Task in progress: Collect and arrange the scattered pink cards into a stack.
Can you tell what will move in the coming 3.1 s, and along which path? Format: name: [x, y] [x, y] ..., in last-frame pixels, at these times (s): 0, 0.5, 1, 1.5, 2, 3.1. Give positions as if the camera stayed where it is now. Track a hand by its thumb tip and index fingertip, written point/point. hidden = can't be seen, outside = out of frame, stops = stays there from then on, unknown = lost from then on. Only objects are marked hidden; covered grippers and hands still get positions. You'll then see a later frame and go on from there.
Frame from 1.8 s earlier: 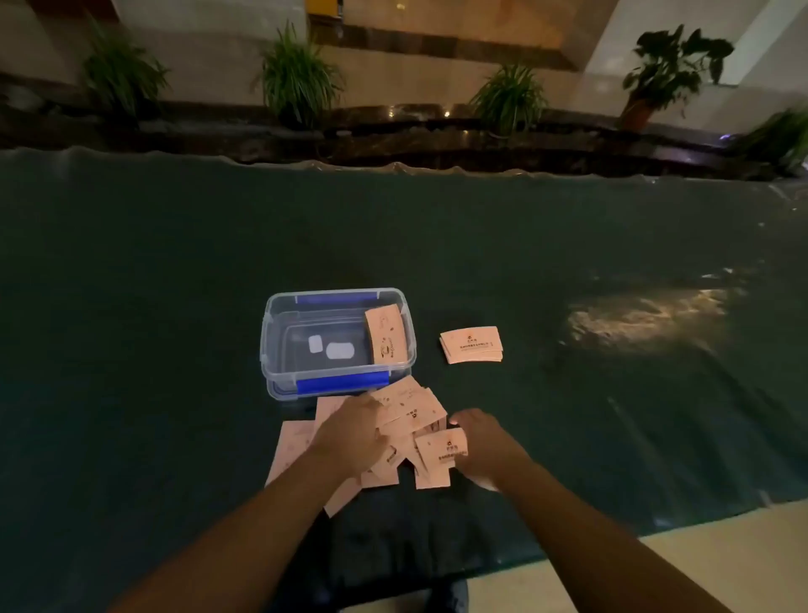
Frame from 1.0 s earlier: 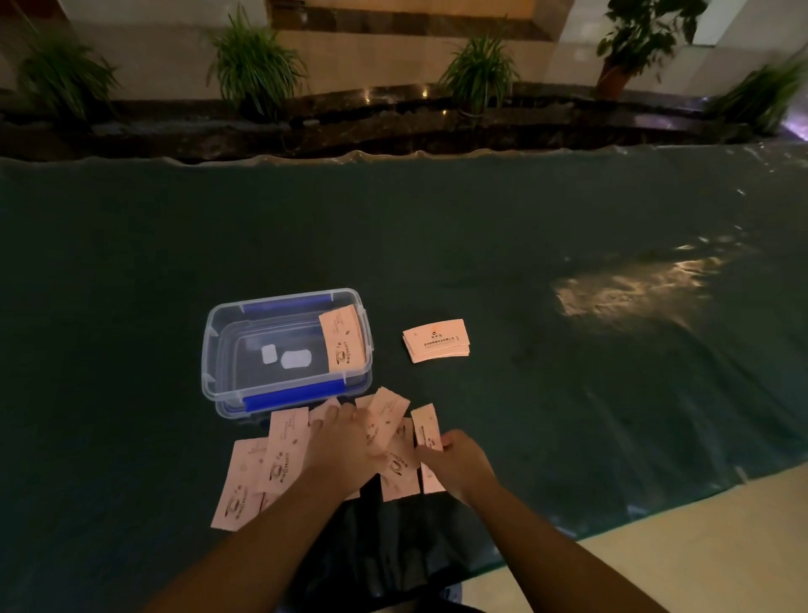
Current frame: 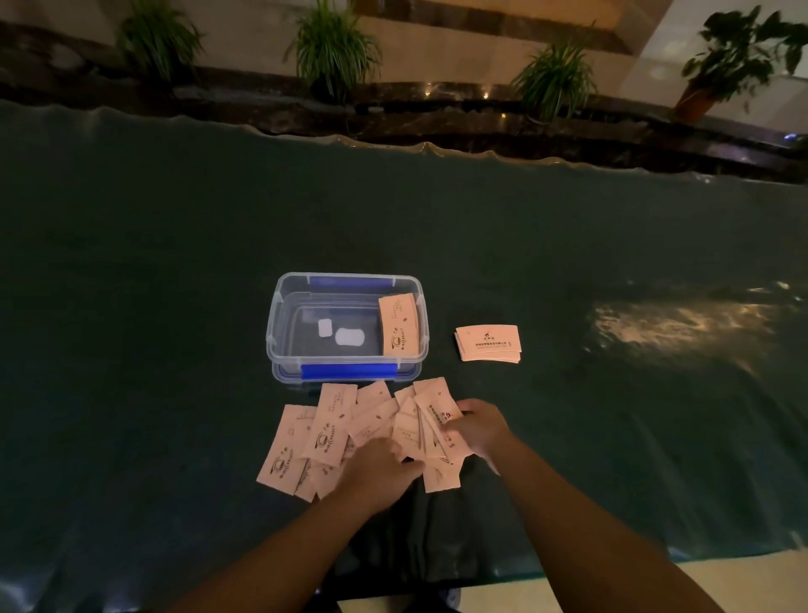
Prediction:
bunch of loose pink cards: [432, 427] [434, 442] [463, 471] [467, 444] [443, 431] [515, 486]
left hand: [423, 462]/[406, 449] [422, 458]/[410, 451] [431, 481]/[426, 469] [440, 451]/[419, 430] [430, 475]/[426, 456] [444, 466]/[461, 423]
right hand: [444, 432]/[447, 413] [445, 460]/[450, 431] [469, 478]/[475, 468] [478, 445]/[478, 438] [449, 437]/[456, 419] [521, 487]/[514, 478]

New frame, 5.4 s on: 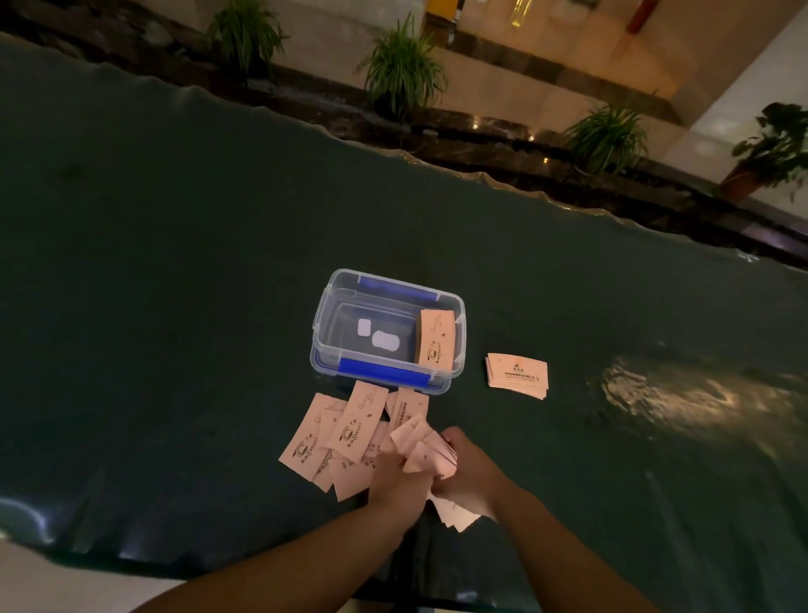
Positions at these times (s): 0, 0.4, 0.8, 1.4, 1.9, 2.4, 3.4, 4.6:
bunch of loose pink cards: [436, 468] [454, 464] [444, 444] [449, 455] [439, 453] [442, 469] [439, 478] [392, 451]
left hand: [430, 471]/[419, 470] [407, 459]/[397, 429] [412, 469]/[422, 451] [434, 473]/[443, 460] [440, 459]/[426, 424] [382, 435]/[354, 388] [363, 444]/[336, 406] [354, 461]/[342, 402]
right hand: [428, 492]/[432, 450] [448, 455]/[452, 434] [441, 434]/[446, 417] [447, 444]/[455, 426] [432, 448]/[442, 427] [451, 457]/[445, 448] [449, 473]/[442, 462] [388, 467]/[382, 425]

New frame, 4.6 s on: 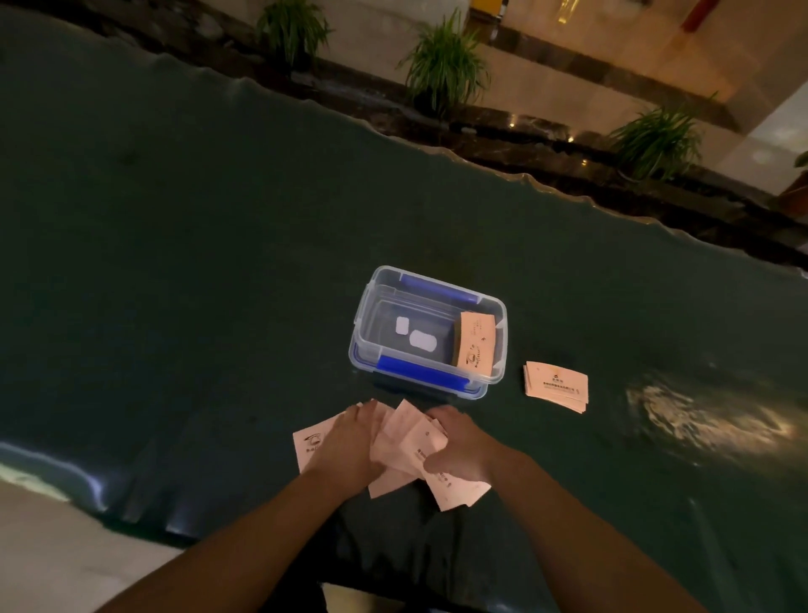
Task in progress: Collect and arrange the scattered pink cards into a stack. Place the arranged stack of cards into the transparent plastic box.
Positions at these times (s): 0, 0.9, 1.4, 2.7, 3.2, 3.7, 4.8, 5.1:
bunch of loose pink cards: [427, 452] [454, 477] [418, 479] [419, 447] [451, 417] [566, 405] [565, 383] [564, 388]
left hand: [388, 459]/[378, 399] [371, 443]/[351, 405] [385, 457]/[371, 423] [433, 411]/[431, 423] [457, 392]/[467, 390] [575, 399]/[559, 382] [567, 371]/[495, 352] [569, 374]/[528, 365]
right hand: [423, 469]/[417, 425] [457, 469]/[458, 455] [425, 472]/[435, 461] [432, 433]/[420, 423] [461, 399]/[464, 375] [617, 418]/[596, 404] [587, 376]/[590, 378] [577, 378]/[579, 377]

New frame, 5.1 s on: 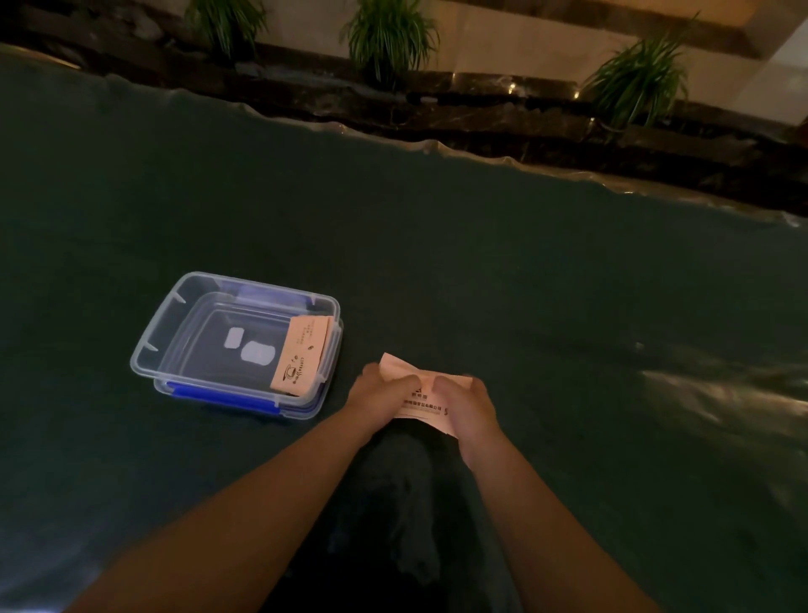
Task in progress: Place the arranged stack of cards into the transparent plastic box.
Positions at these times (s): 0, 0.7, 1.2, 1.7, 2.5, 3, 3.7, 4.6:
bunch of loose pink cards: [423, 396] [422, 413] [418, 416] [398, 431] [396, 441] [379, 453] [377, 458] [401, 437]
left hand: [419, 381]/[387, 370] [411, 395]/[405, 398] [426, 405]/[422, 399] [416, 436]/[406, 407] [395, 500]/[391, 409] [392, 500]/[387, 417] [389, 528]/[375, 398] [398, 481]/[405, 427]
right hand: [433, 384]/[450, 379] [427, 400]/[443, 400] [434, 415]/[430, 413] [410, 444]/[425, 425] [372, 499]/[405, 416] [358, 503]/[399, 409] [350, 523]/[392, 416] [393, 493]/[411, 443]

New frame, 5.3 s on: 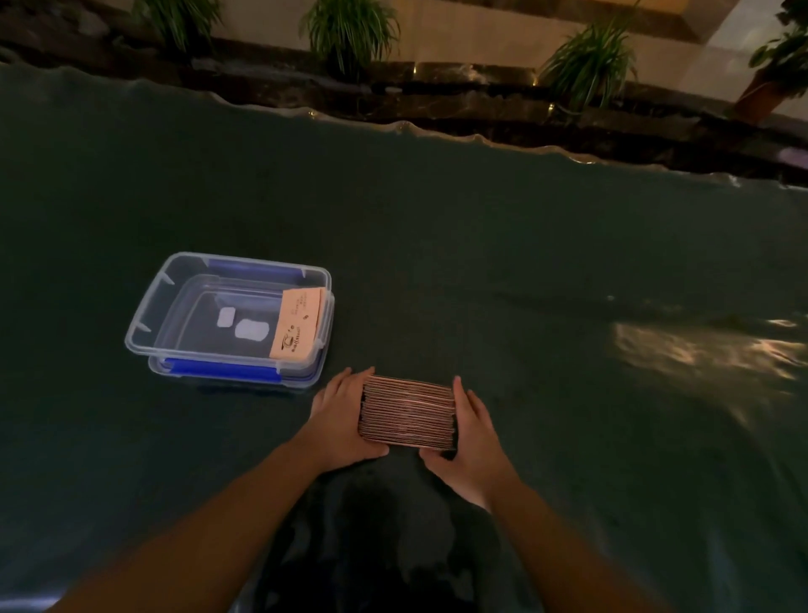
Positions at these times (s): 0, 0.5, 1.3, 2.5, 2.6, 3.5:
bunch of loose pink cards: [408, 412] [408, 412] [412, 403] [373, 359] [337, 334] [233, 310]
left hand: [389, 451]/[370, 364] [393, 445]/[372, 364] [396, 439]/[381, 369] [355, 386]/[351, 327] [321, 352]/[325, 307] [233, 290]/[242, 294]
right hand: [418, 450]/[455, 375] [418, 447]/[453, 369] [419, 443]/[443, 384] [363, 420]/[385, 365] [329, 389]/[354, 349] [230, 297]/[244, 310]

